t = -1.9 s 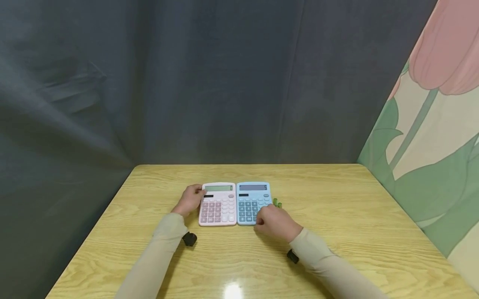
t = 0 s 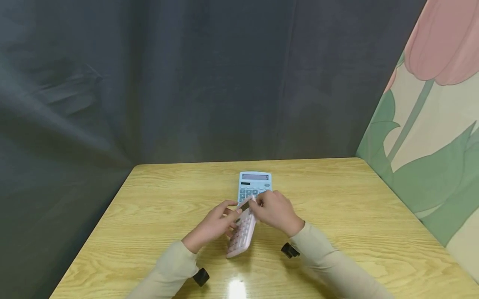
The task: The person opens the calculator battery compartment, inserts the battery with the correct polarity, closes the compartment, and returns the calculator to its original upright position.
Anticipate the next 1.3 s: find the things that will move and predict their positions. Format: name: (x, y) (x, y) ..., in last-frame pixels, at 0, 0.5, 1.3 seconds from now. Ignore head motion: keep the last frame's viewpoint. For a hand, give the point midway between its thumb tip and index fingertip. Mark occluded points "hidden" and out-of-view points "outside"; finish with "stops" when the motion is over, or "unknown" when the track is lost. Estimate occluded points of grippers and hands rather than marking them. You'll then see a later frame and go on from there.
left hand: (244, 206) (234, 204) (230, 222)
right hand: (261, 208) (246, 212) (242, 226)

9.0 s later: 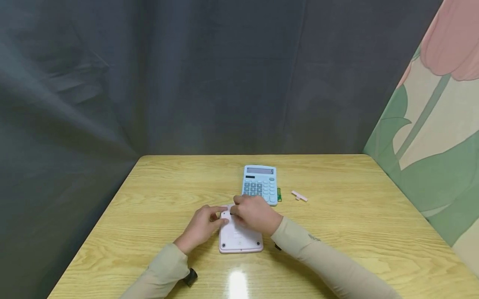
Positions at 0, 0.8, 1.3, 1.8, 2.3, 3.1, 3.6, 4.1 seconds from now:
pink battery cover: (299, 196) (299, 196) (299, 196) (299, 196) (299, 196) (297, 195) (296, 195) (272, 198)
right hand: (239, 216) (236, 212) (239, 213) (240, 213) (241, 212) (297, 193) (302, 198) (276, 200)

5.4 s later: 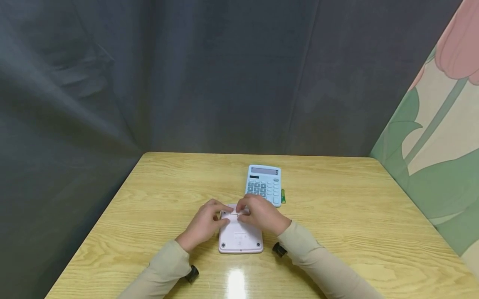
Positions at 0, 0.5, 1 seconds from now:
right hand: (242, 216) (252, 212) (251, 212)

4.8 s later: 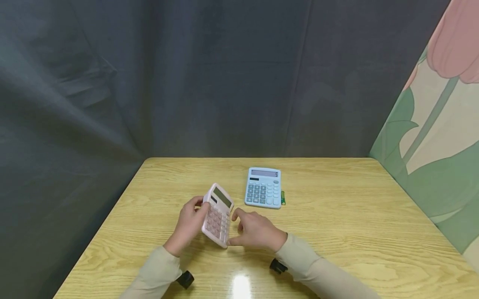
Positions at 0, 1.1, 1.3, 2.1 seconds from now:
pink calculator: (218, 216) (216, 213) (215, 213) (209, 200)
left hand: (214, 201) (215, 215) (216, 222) (208, 210)
right hand: (236, 233) (236, 226) (237, 224) (241, 223)

